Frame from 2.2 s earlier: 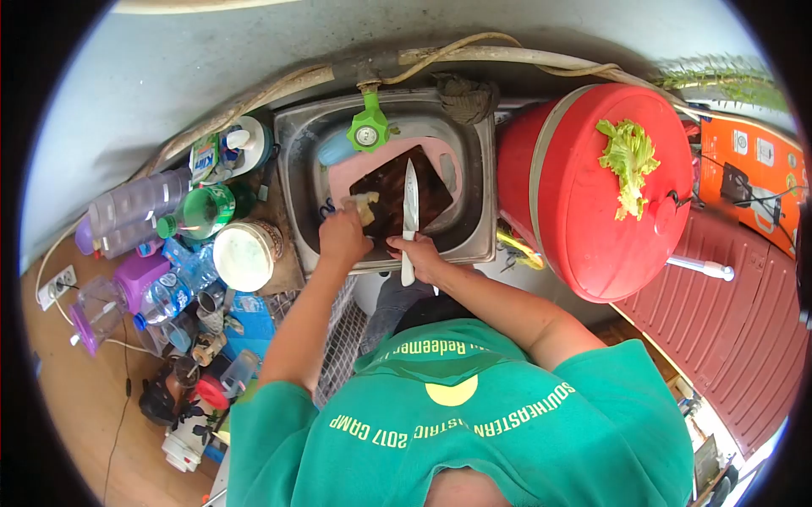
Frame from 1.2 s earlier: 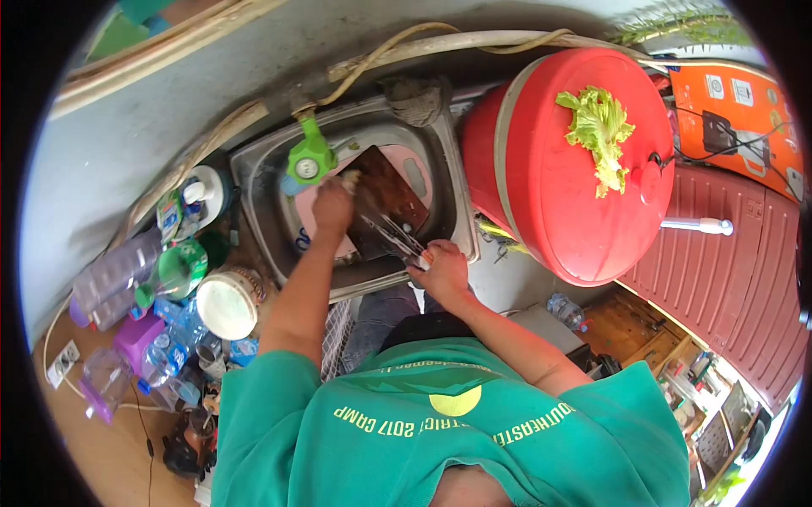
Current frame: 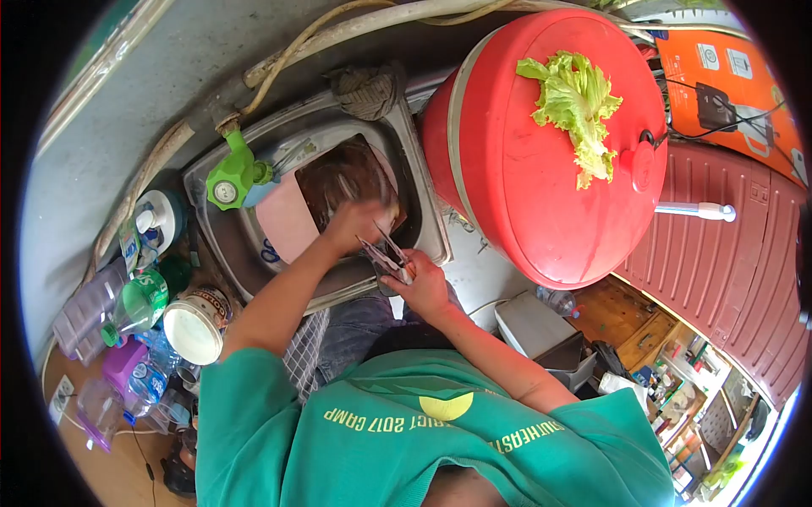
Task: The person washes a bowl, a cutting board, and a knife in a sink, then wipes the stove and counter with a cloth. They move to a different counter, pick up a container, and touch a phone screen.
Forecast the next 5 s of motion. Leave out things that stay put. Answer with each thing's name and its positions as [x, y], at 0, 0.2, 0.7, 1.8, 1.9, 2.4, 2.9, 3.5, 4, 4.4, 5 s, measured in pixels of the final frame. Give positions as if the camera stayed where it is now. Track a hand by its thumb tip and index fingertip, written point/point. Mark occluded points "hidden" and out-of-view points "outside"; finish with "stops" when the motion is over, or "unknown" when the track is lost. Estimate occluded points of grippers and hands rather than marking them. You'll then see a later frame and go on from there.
bunch of kitchen knives: [390, 257] [388, 257] [390, 257] [398, 258] [397, 259] [383, 249] [412, 243] [372, 257] [408, 237] [416, 223] [426, 246]
yellow-green dish sponge: [383, 213] [330, 191] [353, 199] [381, 272] [381, 273] [267, 243] [273, 260] [219, 360] [217, 356] [236, 314] [352, 236]
pink plastic cutting board: [287, 218] [287, 218] [287, 218] [287, 218] [287, 218] [287, 228] [292, 251] [187, 361] [216, 347] [265, 321] [321, 261]
dark wooden cutting board: [349, 193] [357, 194] [357, 190] [350, 201] [347, 202] [348, 204] [343, 222] [342, 225] [355, 205] [334, 162] [334, 162]
left hand: [381, 222]/[389, 213] [334, 187]/[332, 180] [355, 200]/[355, 187] [384, 265]/[384, 260] [381, 271]/[382, 265] [272, 231]/[262, 232] [266, 238]/[270, 248] [177, 342]/[185, 350] [186, 329]/[196, 332] [219, 282]/[222, 288] [348, 227]/[339, 220]
right hand: [386, 276]/[402, 251] [387, 276]/[404, 251] [388, 276]/[404, 252] [388, 276]/[404, 251] [386, 277]/[403, 251] [386, 278]/[401, 255] [395, 272]/[406, 262] [367, 287]/[381, 271] [401, 252]/[417, 244] [391, 236]/[401, 231] [407, 258]/[416, 253]

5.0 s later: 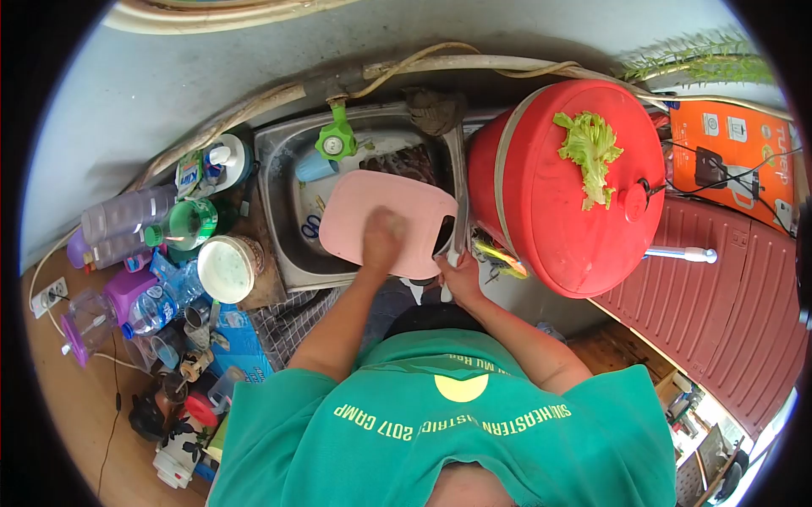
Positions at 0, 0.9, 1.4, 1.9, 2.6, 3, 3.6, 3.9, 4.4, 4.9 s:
bunch of kitchen knives: [454, 247] [439, 240] [439, 233] [459, 232] [457, 220] [461, 218] [460, 226] stops
yellow-green dish sponge: [395, 226] [405, 194] [413, 186] [423, 175] [414, 156] [386, 156] [405, 192] [358, 198] [402, 201] [382, 228]
left hand: [393, 217]/[387, 209] [408, 191]/[405, 186] [420, 190]/[418, 186] [429, 176]/[417, 174] [426, 155]/[418, 159] [401, 152]/[395, 152] [408, 185]/[405, 180] [363, 190]/[357, 189] [409, 194]/[404, 191] [387, 221]/[379, 218]
right hand: [437, 254]/[444, 252] [427, 261]/[440, 256] [432, 256]/[453, 226] [440, 247]/[450, 227] [431, 229]/[433, 218] [436, 229]/[437, 220] [434, 238]/[437, 230] [437, 240]/[439, 232] [434, 238]/[437, 233] [432, 242]/[434, 240]

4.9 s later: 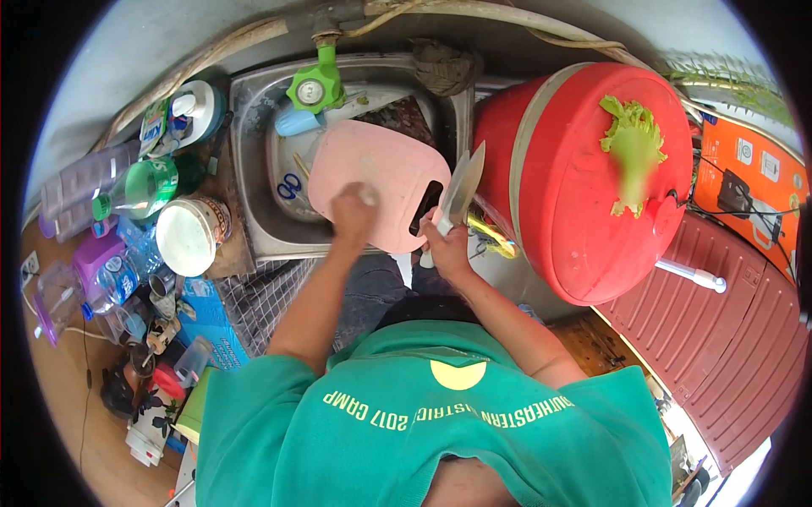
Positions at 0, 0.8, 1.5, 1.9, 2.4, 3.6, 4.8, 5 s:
bunch of kitchen knives: [453, 205] [459, 208] [456, 205] [454, 202] [446, 199] [356, 122] [383, 138] [378, 138]
yellow-green dish sponge: [367, 196] [373, 224] [325, 159] [416, 203] [196, 224] [192, 229] stops
pink plastic cutting board: [378, 185] [373, 187] [374, 185] [362, 184] [364, 194] [360, 167] stops
left hand: [373, 188]/[365, 184] [372, 219]/[367, 218] [324, 154]/[321, 154] [412, 199]/[412, 192] [185, 209]/[173, 229] [290, 92]/[315, 107] [368, 106]/[366, 111] [361, 105]/[359, 106]
right hand: [423, 218]/[426, 216] [428, 219]/[433, 216] [429, 219]/[432, 217] [426, 219]/[434, 216] [436, 223]/[454, 213] [337, 134]/[353, 136] [369, 157]/[373, 156] [365, 155]/[369, 153]

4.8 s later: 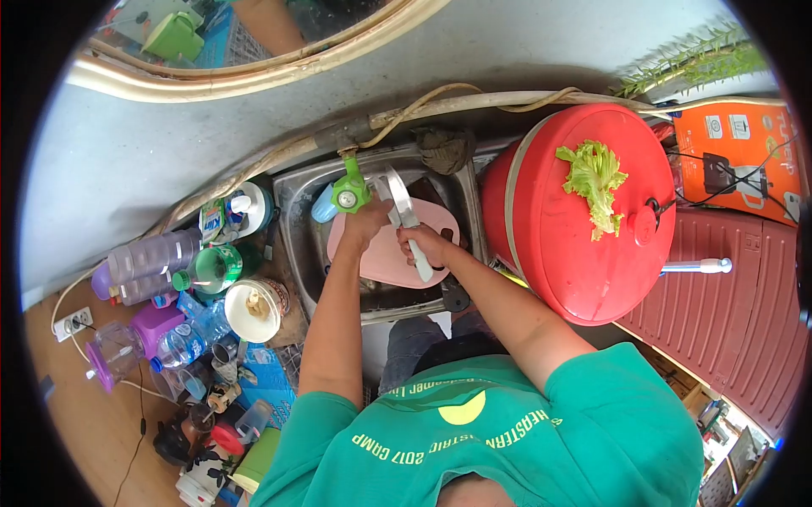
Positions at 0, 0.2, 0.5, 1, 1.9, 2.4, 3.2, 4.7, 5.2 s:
bunch of kitchen knives: [406, 219] [402, 220] [404, 222] [406, 230] [406, 240] [407, 242] [397, 236] [398, 211] [356, 196]
left hand: [390, 195]/[389, 200] [384, 196]/[383, 196] [386, 194]/[385, 196] [372, 183]/[380, 193] [386, 195]/[387, 197] [383, 191]/[379, 185] [373, 186]/[381, 190] [372, 178]/[384, 173] [355, 187]/[359, 186]
right hand: [398, 237]/[401, 235] [394, 236]/[397, 233] [397, 239]/[399, 236] [398, 243]/[395, 243] [397, 242]/[391, 244] [402, 245]/[393, 250] [386, 247]/[388, 246] [405, 221]/[415, 209] [384, 210]/[389, 198]

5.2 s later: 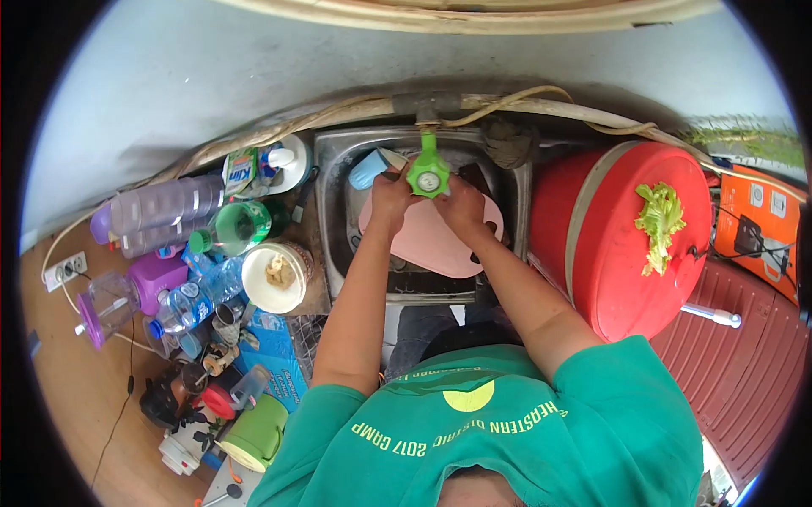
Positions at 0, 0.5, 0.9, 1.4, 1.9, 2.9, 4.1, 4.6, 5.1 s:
bunch of kitchen knives: [409, 171] [402, 184] [434, 194] [469, 197] [500, 192] [525, 250] [517, 277] [504, 300] [506, 337]
pink plastic cutting board: [430, 232] [430, 232] [426, 224] [420, 232] [411, 202] [447, 224] [458, 285] [443, 252] [458, 262]
left hand: [415, 163]/[417, 162] [378, 180]/[388, 176] [373, 222]/[368, 223] [375, 255]/[369, 244] [363, 235]/[360, 223] [398, 185]/[392, 182] [465, 314]/[468, 281] [416, 169]/[410, 168] [444, 171]/[440, 177]
right hand: [437, 192]/[444, 181] [399, 198]/[398, 184] [448, 206]/[459, 196] [476, 216]/[485, 210] [486, 203]/[497, 206] [506, 270]/[513, 269] [476, 291]/[484, 288] [465, 297]/[472, 290] [472, 324]/[481, 316]

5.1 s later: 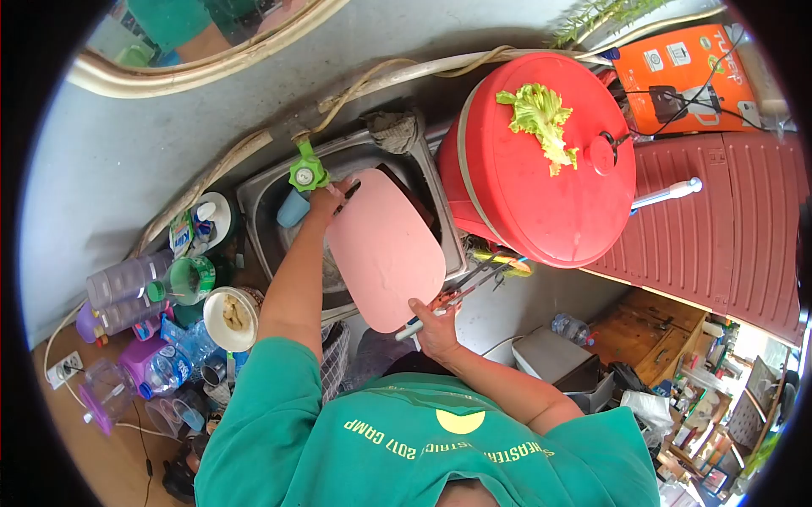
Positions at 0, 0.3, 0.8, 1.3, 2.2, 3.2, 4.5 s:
bunch of kitchen knives: [450, 299] [453, 296] [454, 291] [467, 308] [467, 297] stops
yellow-green dish sponge: [235, 313] [235, 313] [229, 305] [224, 306] [380, 203] [411, 220] [357, 210]
pink plastic cutting board: [384, 250] [385, 250] [383, 271] [394, 288] [405, 266] [399, 264] [397, 266]
left hand: [350, 179]/[349, 185] [343, 178]/[344, 180] [229, 315]/[226, 310] [223, 308]/[216, 295] [369, 206]/[374, 201] [398, 228]/[406, 217] [353, 213]/[352, 211]
right hand: [411, 298]/[418, 288] [414, 296]/[427, 293] [419, 303]/[424, 282] [432, 316]/[437, 297] [432, 300]/[445, 288] stops

